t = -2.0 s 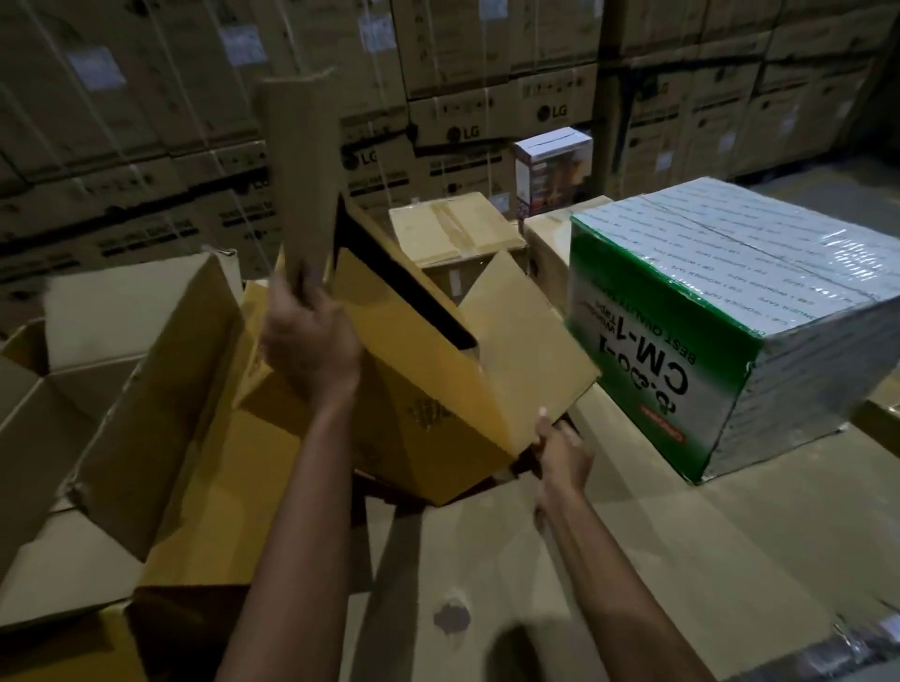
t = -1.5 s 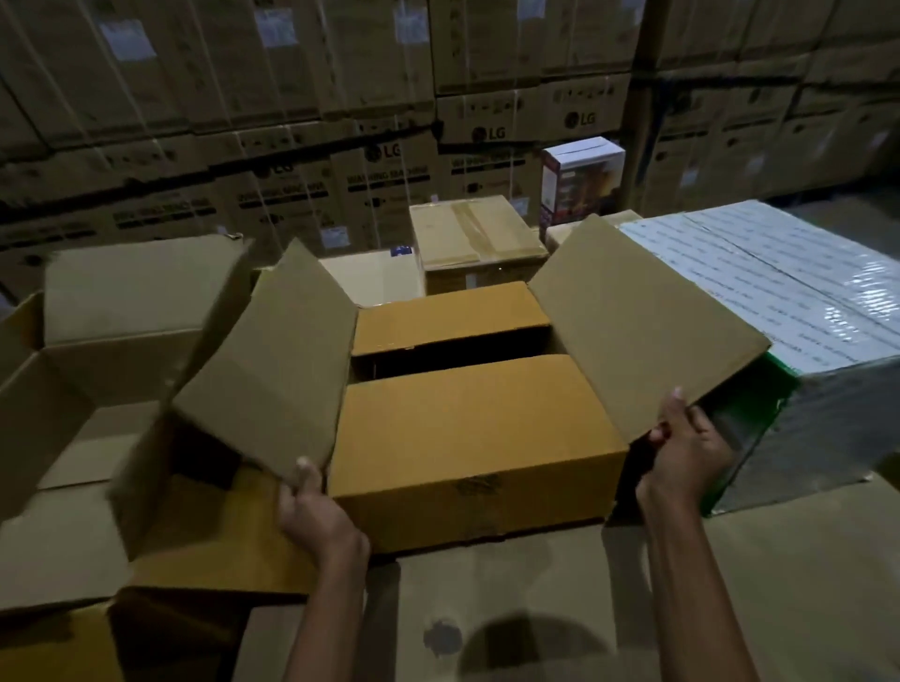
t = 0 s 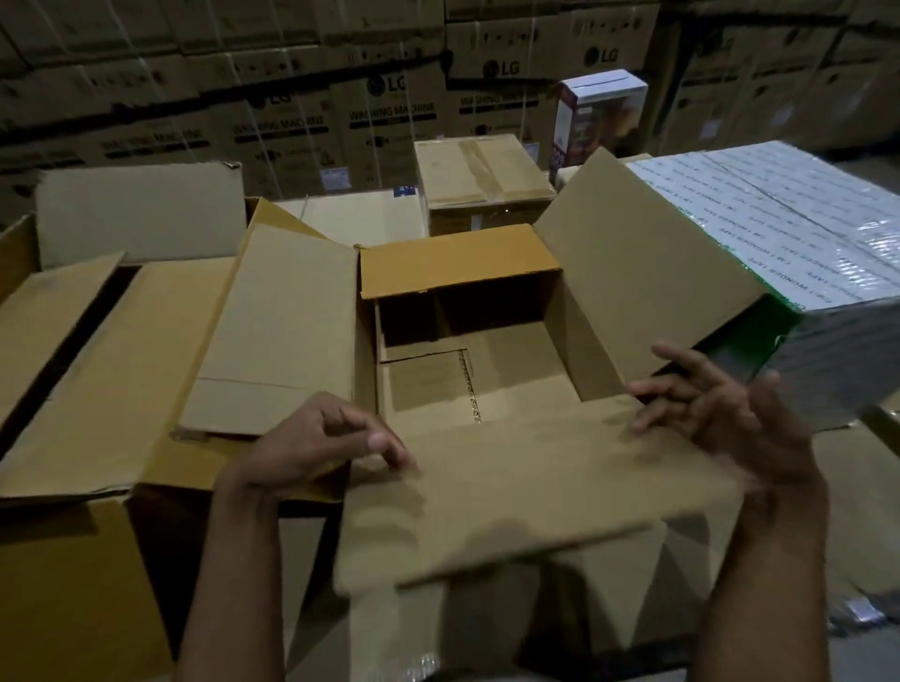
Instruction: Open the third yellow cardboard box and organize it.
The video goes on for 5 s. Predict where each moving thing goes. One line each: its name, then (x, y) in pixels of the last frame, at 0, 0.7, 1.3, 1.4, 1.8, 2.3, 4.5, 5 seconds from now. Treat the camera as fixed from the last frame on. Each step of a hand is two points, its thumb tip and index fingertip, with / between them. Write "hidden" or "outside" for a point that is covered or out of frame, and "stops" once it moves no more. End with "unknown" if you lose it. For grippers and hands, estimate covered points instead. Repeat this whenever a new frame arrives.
small yellow cardboard box: (478, 387) (477, 369) (464, 340) (463, 337) (468, 342) (473, 348) (453, 347) (466, 335)
left hand: (389, 445)/(401, 454) (456, 326)/(451, 311) (435, 236)/(420, 186) (429, 236)/(412, 190) (425, 252)/(394, 222) (399, 407)/(375, 398) (267, 385)/(229, 387) (280, 373)/(233, 372)
right hand: (727, 370)/(635, 356) (520, 282)/(514, 270) (472, 223)/(475, 197) (468, 221)/(475, 189) (471, 257)/(479, 221) (579, 347)/(587, 347) unknown

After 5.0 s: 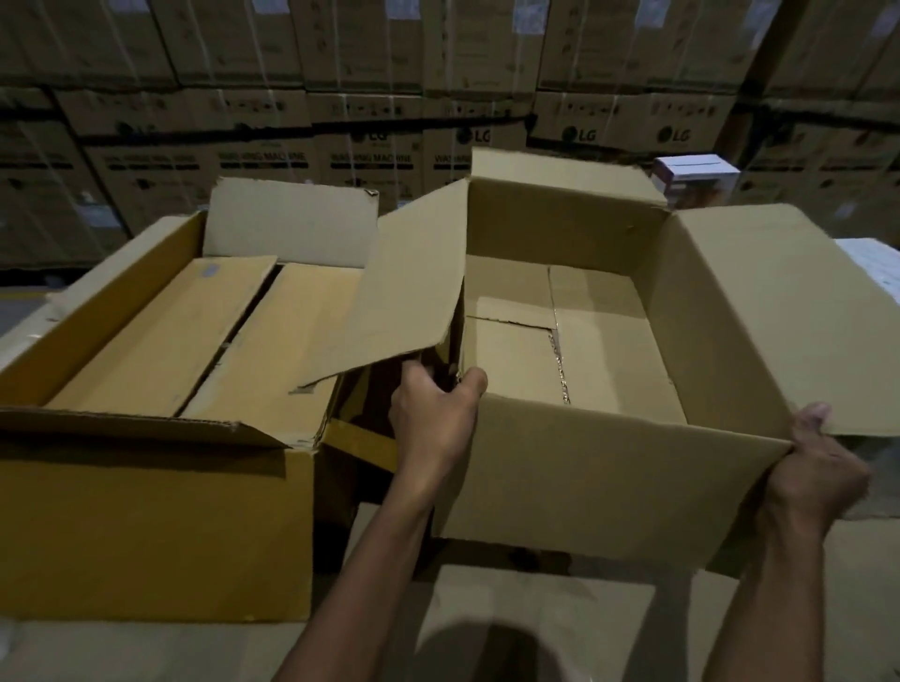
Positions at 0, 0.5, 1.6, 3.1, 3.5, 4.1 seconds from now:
small yellow cardboard box: (591, 366) (594, 406) (551, 388) stops
medium yellow cardboard box: (225, 345) (225, 345) (225, 345) (218, 359) (194, 349) (163, 328)
left hand: (478, 368)/(448, 361) (502, 415)/(479, 423) (212, 310)/(227, 298) outside outside (145, 331)/(165, 311)

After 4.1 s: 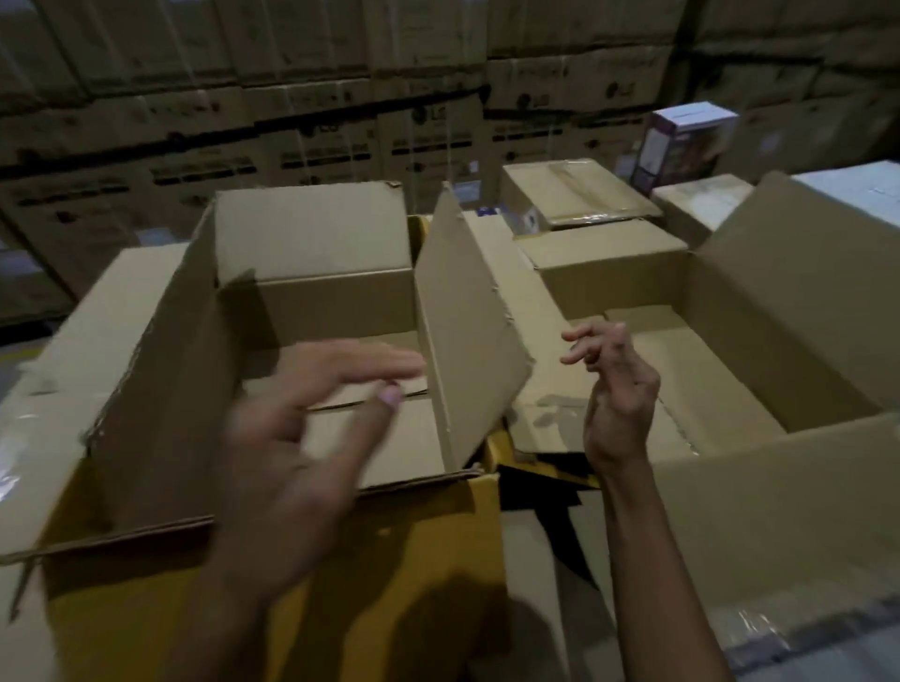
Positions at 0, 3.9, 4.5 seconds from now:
small yellow cardboard box: (689, 373) hidden (726, 403)

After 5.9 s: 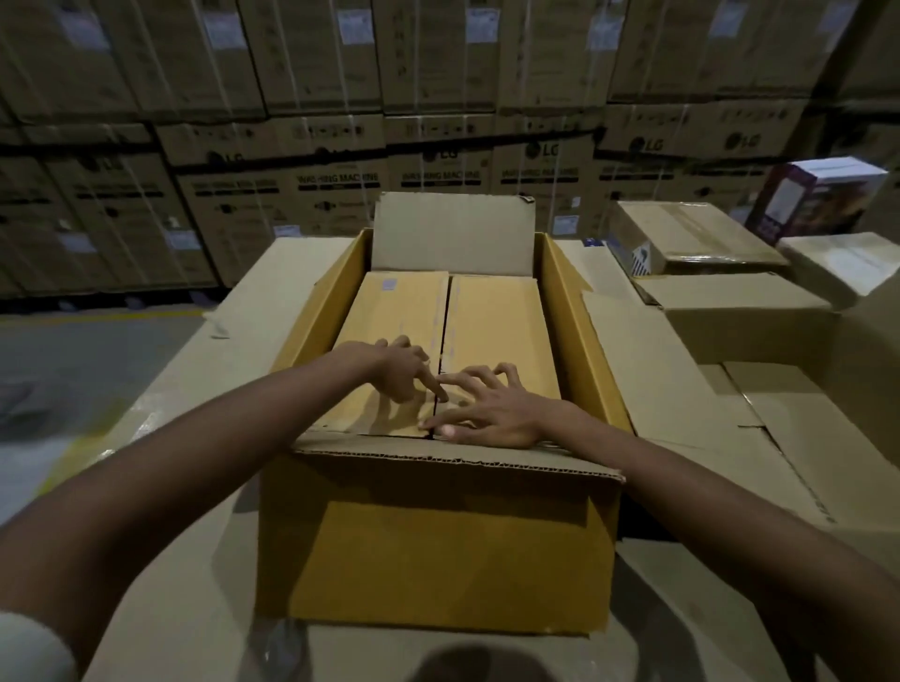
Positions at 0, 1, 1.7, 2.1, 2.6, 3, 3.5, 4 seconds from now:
medium yellow cardboard box: (443, 359) (435, 365) (445, 366) (440, 371) (444, 372) (444, 371) (470, 372) (470, 372)
left hand: (412, 393)/(446, 391) (278, 321)/(292, 293) (285, 305)/(296, 286) (213, 319)/(219, 300) (255, 329)/(268, 312) (277, 314)/(280, 294) (526, 326)/(527, 295) (877, 531)/(801, 524)
right hand: (445, 429)/(423, 418) (441, 422)/(424, 415) (643, 355)/(664, 339) (668, 324)/(670, 327) (611, 324)/(634, 304) (613, 321)/(651, 290) (713, 346)/(708, 332) outside

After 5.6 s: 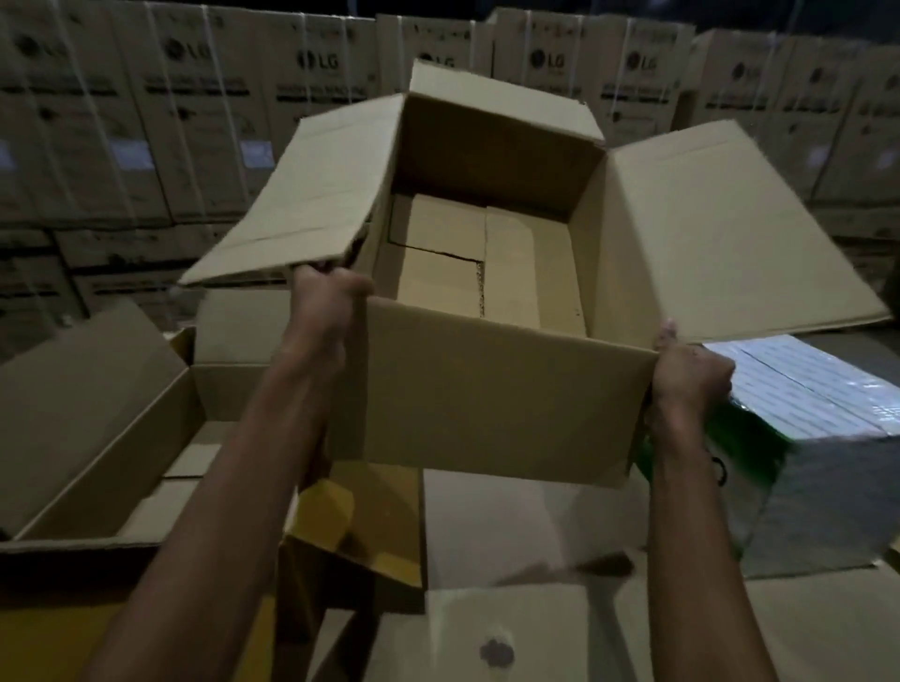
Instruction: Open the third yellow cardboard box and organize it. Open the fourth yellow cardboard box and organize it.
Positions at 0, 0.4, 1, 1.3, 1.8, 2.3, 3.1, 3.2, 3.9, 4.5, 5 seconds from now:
small yellow cardboard box: (499, 295) (284, 225) (195, 368) (223, 416) (227, 451) (226, 462) (216, 433) stops
taped brown cardboard box: (479, 337) (479, 337) (479, 337) (479, 337) (479, 337) (479, 337) (479, 337) (479, 337) (479, 337) (528, 332) (535, 359)
right hand: (672, 320)/(656, 360) (429, 203)/(428, 238) (275, 292)/(290, 327) (293, 356)/(305, 387) (253, 413)/(288, 452) (283, 442)/(286, 491) (478, 475)/(437, 500) (520, 472)/(482, 496) (611, 386)/(588, 401) (557, 340)/(574, 336) (568, 377)/(585, 370)

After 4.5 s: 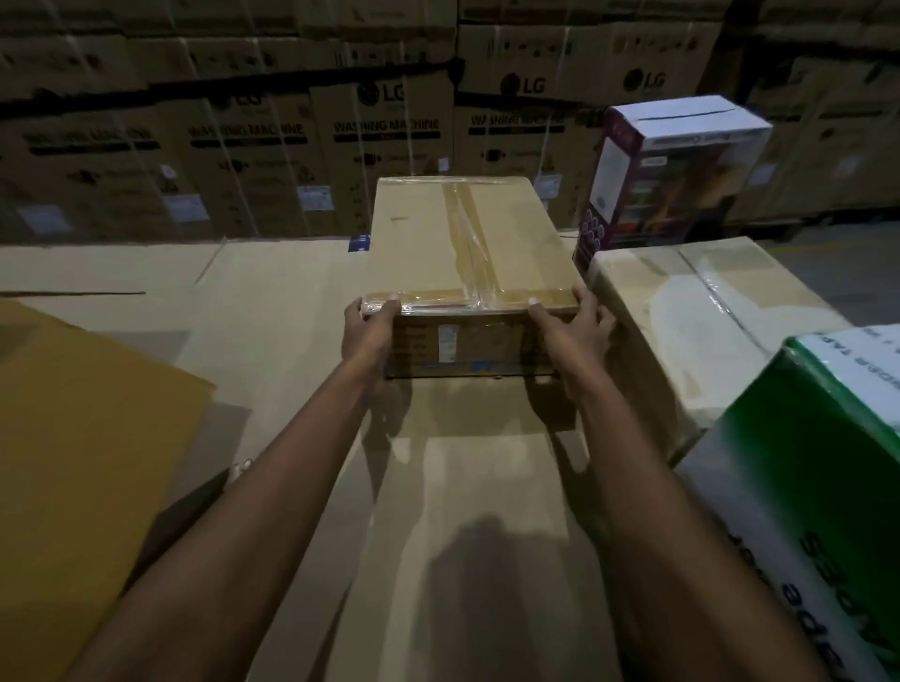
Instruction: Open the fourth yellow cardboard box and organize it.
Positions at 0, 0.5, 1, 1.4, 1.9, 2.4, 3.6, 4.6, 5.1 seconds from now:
taped brown cardboard box: (471, 274) (459, 369) outside outside outside outside outside outside hidden
left hand: (396, 288)/(371, 298) (341, 450)/(327, 438) outside unknown
right hand: (532, 298)/(572, 282) (536, 454)/(586, 414) outside unknown

